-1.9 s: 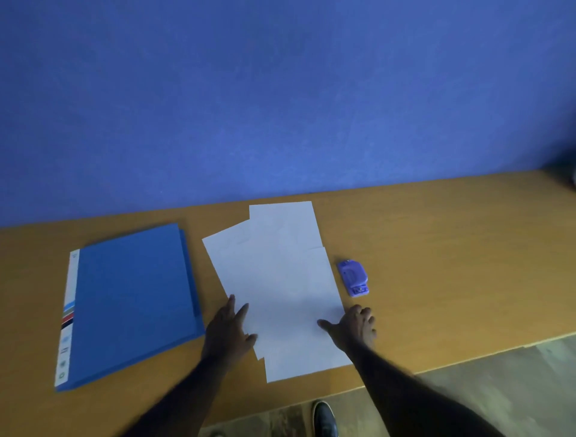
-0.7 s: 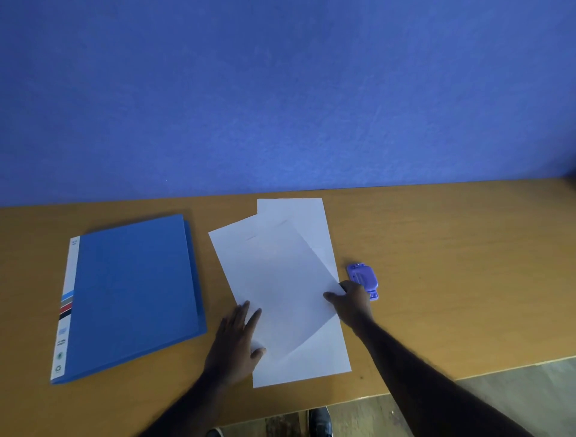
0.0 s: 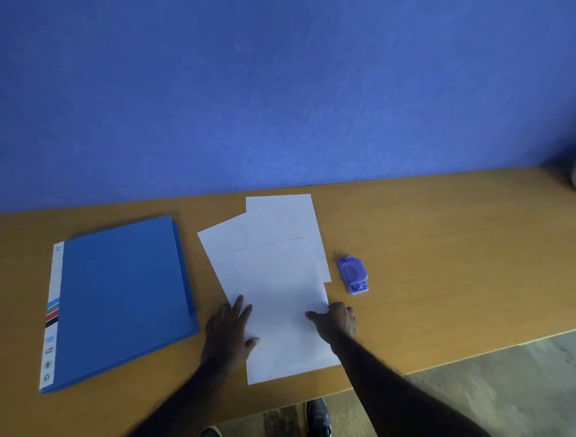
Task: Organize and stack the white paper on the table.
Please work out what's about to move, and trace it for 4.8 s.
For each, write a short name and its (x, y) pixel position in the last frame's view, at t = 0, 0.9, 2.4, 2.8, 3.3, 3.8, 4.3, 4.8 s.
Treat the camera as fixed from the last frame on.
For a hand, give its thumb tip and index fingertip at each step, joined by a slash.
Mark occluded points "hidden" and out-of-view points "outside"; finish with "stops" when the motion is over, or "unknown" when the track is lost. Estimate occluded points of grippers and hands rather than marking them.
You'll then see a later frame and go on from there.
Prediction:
stack of white paper: (275, 287) (266, 265) (281, 247) (282, 246) (281, 245) (283, 247) (276, 249) (289, 225)
left hand: (258, 351)/(250, 316) (253, 319)/(235, 294) (268, 297)/(255, 270) (268, 299)/(254, 269) (267, 301)/(254, 270) (264, 297)/(254, 271) (244, 232)/(231, 232) (254, 228)/(247, 212)
right hand: (306, 311)/(330, 309) (294, 259)/(299, 257) (308, 253)/(318, 242) (301, 251)/(315, 257) (298, 254)/(319, 252) (311, 258)/(314, 254) (310, 269)/(309, 259) (320, 243)/(321, 229)

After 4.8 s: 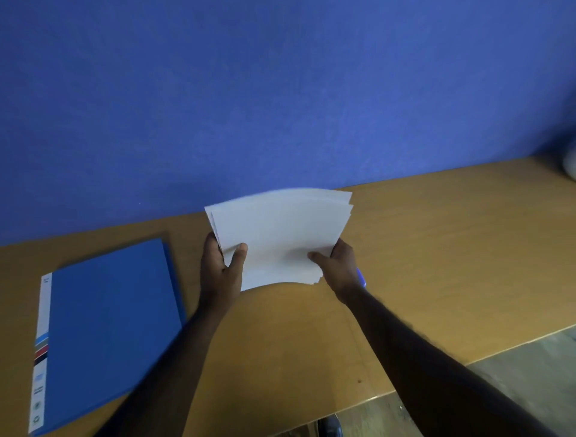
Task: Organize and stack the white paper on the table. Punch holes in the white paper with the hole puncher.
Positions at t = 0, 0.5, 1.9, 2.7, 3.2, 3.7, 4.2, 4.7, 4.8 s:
stack of white paper: (279, 239) (282, 255) (287, 299) (293, 249) (291, 291) (298, 303) (308, 305) (313, 298) (314, 297)
purple hole puncher: (361, 278) (361, 278) (361, 278) (361, 278) (361, 278) (350, 283) stops
left hand: (242, 246)/(234, 230) (244, 263)/(238, 249) (257, 294)/(245, 283) (260, 257)/(253, 242) (260, 287)/(259, 273) (267, 295)/(263, 285) (277, 298)/(274, 287) (283, 294)/(277, 285) (283, 292)/(276, 284)
right hand: (312, 255)/(312, 241) (317, 260)/(314, 252) (327, 294)/(322, 294) (331, 250)/(326, 250) (328, 266)/(326, 270) (363, 278)/(364, 276) (360, 281)/(360, 278) stops

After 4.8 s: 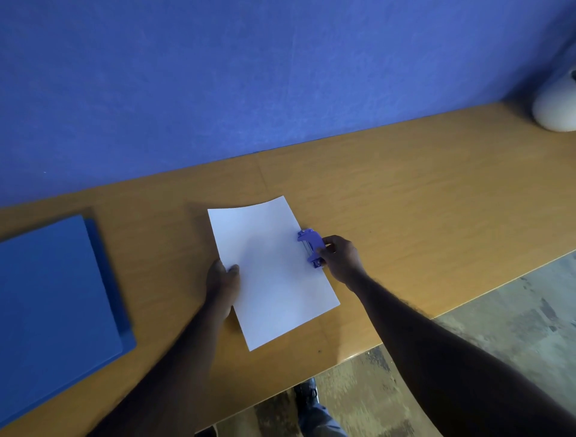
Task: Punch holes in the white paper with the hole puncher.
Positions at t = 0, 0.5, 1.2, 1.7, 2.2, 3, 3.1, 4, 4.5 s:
stack of white paper: (271, 268) (270, 276) (260, 279) (266, 277) (273, 276) (271, 274) stops
left hand: (235, 266)/(228, 257) (232, 270)/(227, 262) (221, 271)/(220, 263) (229, 270)/(231, 260) (237, 272)/(235, 261) (234, 269)/(232, 259) stops

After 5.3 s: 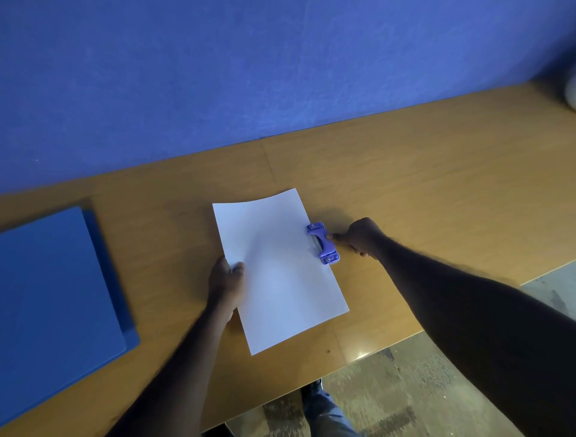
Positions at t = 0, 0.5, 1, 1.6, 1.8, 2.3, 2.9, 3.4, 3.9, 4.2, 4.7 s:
stack of white paper: (277, 268) (278, 269) (275, 270) (276, 273) (275, 275) (269, 278) (249, 281) (224, 283) (191, 272) (166, 250) (164, 226)
left hand: (239, 262)/(237, 255) (239, 263)/(236, 252) (236, 265)/(237, 255) (236, 269)/(235, 259) (235, 270)/(233, 260) (228, 276)/(224, 267) (207, 277)/(204, 265) (179, 280)/(178, 267) (139, 269)/(140, 257) (126, 254)/(123, 242) (116, 228)/(151, 232)
right hand: (325, 236)/(350, 251) (323, 237)/(349, 247) (323, 241)/(334, 245) (328, 239)/(329, 243) (325, 239)/(326, 245) (331, 238)/(333, 245) (327, 250)/(321, 253) (280, 272)/(282, 280) (258, 262)/(266, 269) (156, 334)/(204, 271) (222, 263)/(204, 239)

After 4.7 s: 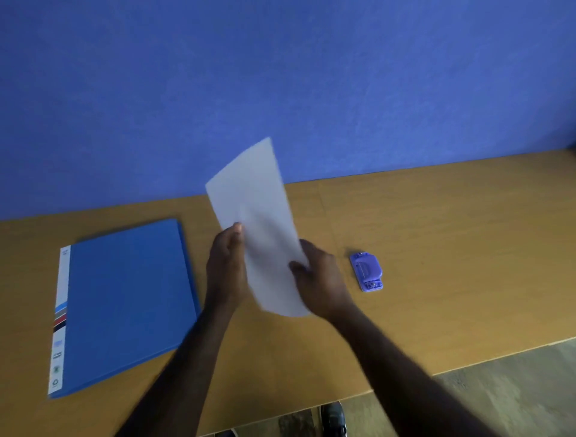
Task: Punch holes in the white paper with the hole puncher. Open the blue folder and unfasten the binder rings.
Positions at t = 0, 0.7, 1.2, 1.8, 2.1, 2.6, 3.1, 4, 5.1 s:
stack of white paper: (263, 230) (294, 288) stops
blue ring binder folder: (123, 303) (123, 303) (123, 303) (153, 297) (182, 303) (177, 303) (125, 315) (121, 318) (115, 319)
left hand: (237, 225)/(245, 236) (252, 305)/(250, 301) (160, 298)/(152, 288) (148, 337)/(94, 310) (174, 357)/(126, 311) (155, 383)/(131, 324) (46, 382)/(77, 371) (117, 321)/(122, 326) (112, 321)/(112, 333)
right hand: (297, 263)/(286, 244) (322, 298)/(330, 288) (320, 288)/(327, 277) (211, 330)/(225, 306) (205, 347)/(227, 323) (237, 317)/(231, 321) (205, 359)/(213, 328) (178, 356)/(184, 332) (132, 343)/(124, 327)

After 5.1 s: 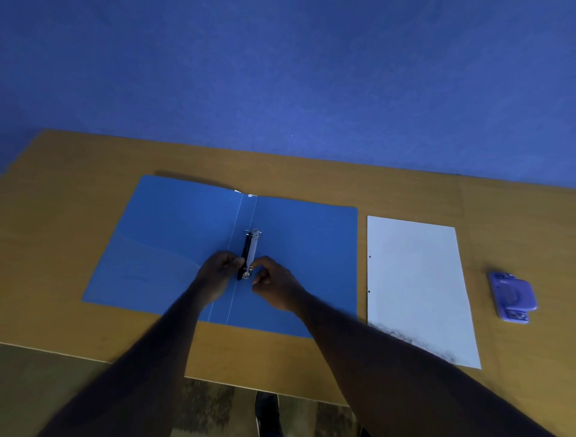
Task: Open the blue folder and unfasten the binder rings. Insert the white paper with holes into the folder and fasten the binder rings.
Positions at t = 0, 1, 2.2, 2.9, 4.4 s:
stack of white paper: (418, 287) (418, 287) (428, 276) (310, 251) (294, 254)
left hand: (242, 260)/(237, 270) (380, 349)/(373, 309) (383, 344)/(373, 293) (232, 244)/(231, 256) (243, 244)/(231, 256)
right hand: (255, 287)/(250, 269) (448, 312)/(473, 305) (470, 291)/(468, 282) (346, 256)/(344, 249) (324, 254)/(323, 248)

